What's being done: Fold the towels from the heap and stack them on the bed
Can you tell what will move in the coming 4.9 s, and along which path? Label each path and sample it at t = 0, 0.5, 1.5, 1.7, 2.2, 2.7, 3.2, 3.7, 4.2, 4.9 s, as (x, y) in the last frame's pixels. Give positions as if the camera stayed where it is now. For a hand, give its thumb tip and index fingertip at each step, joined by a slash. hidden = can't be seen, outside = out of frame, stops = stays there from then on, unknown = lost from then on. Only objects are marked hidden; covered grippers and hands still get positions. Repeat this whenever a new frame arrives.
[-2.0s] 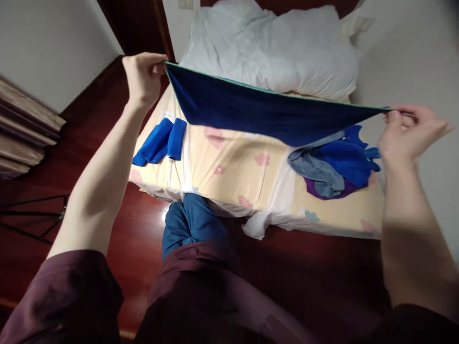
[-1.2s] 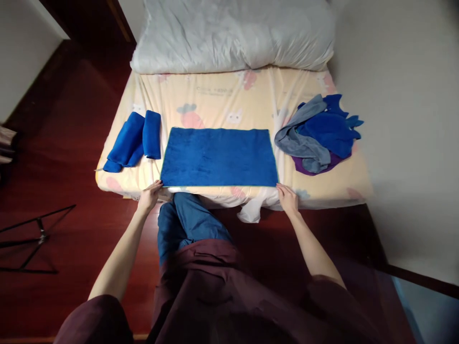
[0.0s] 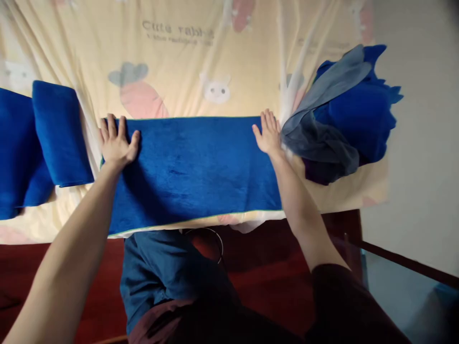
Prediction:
folded blue towel with white tag: (62, 134) (62, 134) (62, 134) (62, 134) (68, 137) (52, 139) stops
left hand: (139, 131)/(122, 118) (152, 134)/(131, 113) (135, 198)/(124, 178) (135, 209)/(125, 190) (61, 191)/(57, 189) (29, 192)/outside (137, 160)/(125, 142) (127, 140)/(112, 122) (172, 242)/(173, 222) (181, 268)/(178, 253)
right hand: (256, 124)/(262, 112) (243, 121)/(253, 105) (265, 173)/(273, 157) (245, 192)/(251, 173) (254, 197)/(260, 182) (254, 196)/(259, 181) (242, 144)/(247, 128) (263, 126)/(269, 118) (225, 232)/(223, 218) (206, 240)/(206, 236)

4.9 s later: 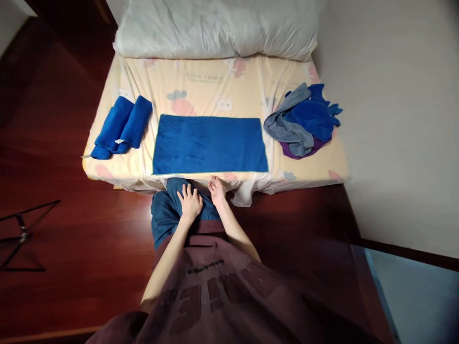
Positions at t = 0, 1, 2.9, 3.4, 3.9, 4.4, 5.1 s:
blue towel with green edging: (210, 144) (211, 144) (211, 150) (212, 148) (213, 137) (215, 94) (194, 105)
left hand: (199, 195)/(197, 190) (199, 194)/(197, 188) (212, 112)/(211, 108) (211, 109)/(213, 108) (206, 63)/(204, 63) outside (35, 31)/(21, 21)
right hand: (216, 178)/(216, 177) (215, 169)/(213, 166) (215, 173)/(211, 171) (215, 167)/(210, 168) (240, 156)/(235, 162) (322, 38)/(312, 73) (302, 34)/(299, 65)

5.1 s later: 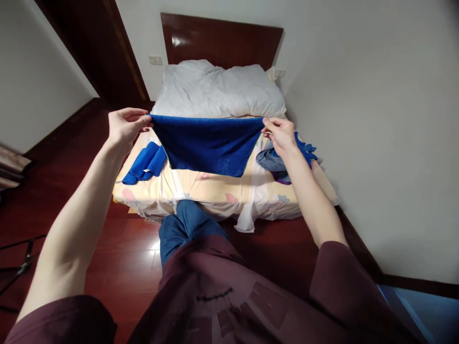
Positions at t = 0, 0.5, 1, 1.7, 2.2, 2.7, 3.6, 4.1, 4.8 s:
blue towel with green edging: (208, 144) (217, 174) (215, 152) (213, 170) (212, 170) (212, 173) (210, 179) stops
left hand: (155, 117)/(148, 114) (170, 158)/(167, 155) (181, 130)/(175, 128) (187, 188)/(185, 188) (184, 189)/(181, 191) (185, 193)/(182, 196) (188, 163)/(185, 166) (184, 161)/(183, 163) (189, 163)/(187, 162)
right hand: (260, 114)/(263, 125) (269, 153)/(273, 158) (249, 131)/(253, 134) (237, 187)/(240, 190) (240, 186)/(242, 189) (239, 189)/(243, 193) (228, 162)/(232, 163) (230, 159)/(232, 161) (228, 159)/(230, 159)

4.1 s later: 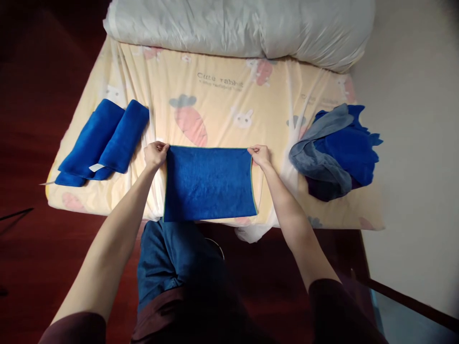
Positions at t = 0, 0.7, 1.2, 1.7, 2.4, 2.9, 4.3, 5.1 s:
blue towel with green edging: (209, 183) (210, 182) (209, 172) (212, 171) (212, 170) (213, 170) (213, 177) (211, 181)
left hand: (169, 146)/(166, 148) (177, 153)/(173, 150) (177, 133)/(173, 134) (210, 155)/(208, 143) (202, 157)/(194, 145) (209, 167)/(202, 158) (187, 204)/(179, 186) (169, 217)/(173, 206)
right hand: (245, 149)/(247, 151) (242, 150)/(245, 150) (250, 143)/(248, 145) (223, 145)/(223, 138) (231, 155)/(236, 144) (220, 163)/(225, 151) (244, 203)/(251, 188) (250, 217)/(246, 206)

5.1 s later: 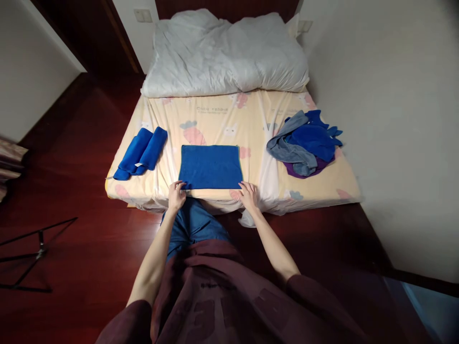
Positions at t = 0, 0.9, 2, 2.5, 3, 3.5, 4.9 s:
left hand: (183, 192)/(186, 184) (181, 183)/(182, 182) (177, 176)/(177, 179) (179, 175)/(178, 179) (180, 177)/(178, 178) (185, 187)/(188, 175) (180, 186)/(180, 184)
right hand: (241, 191)/(237, 183) (245, 186)/(240, 179) (243, 177)/(242, 180) (243, 176)/(242, 179) (242, 176)/(243, 178) (234, 185)/(230, 176) (245, 192)/(239, 183)

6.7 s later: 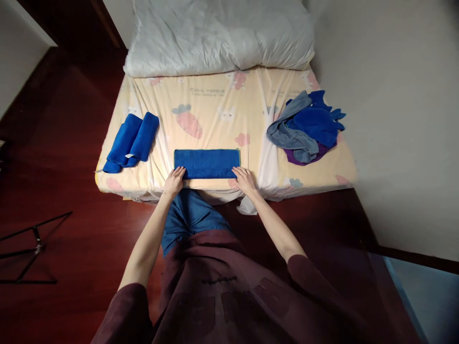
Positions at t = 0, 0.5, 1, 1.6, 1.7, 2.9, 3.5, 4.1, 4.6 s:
blue towel with green edging: (207, 163) (207, 172) (207, 172) (208, 173) (208, 173) (207, 172) (208, 179) (209, 173) (208, 173)
left hand: (182, 181)/(187, 169) (176, 187)/(184, 178) (177, 182)/(176, 178) (173, 178)/(173, 183) (173, 177)/(173, 183) (178, 185)/(186, 176) (175, 185)/(177, 180) (174, 172)/(171, 171) (173, 171)/(170, 172)
right hand: (236, 178)/(230, 170) (243, 185)/(234, 177) (245, 185)/(239, 177) (244, 175)/(247, 183) (244, 175)/(246, 182) (241, 180)/(233, 173) (245, 184)/(238, 178) (243, 173)/(245, 172) (244, 172)/(246, 174)

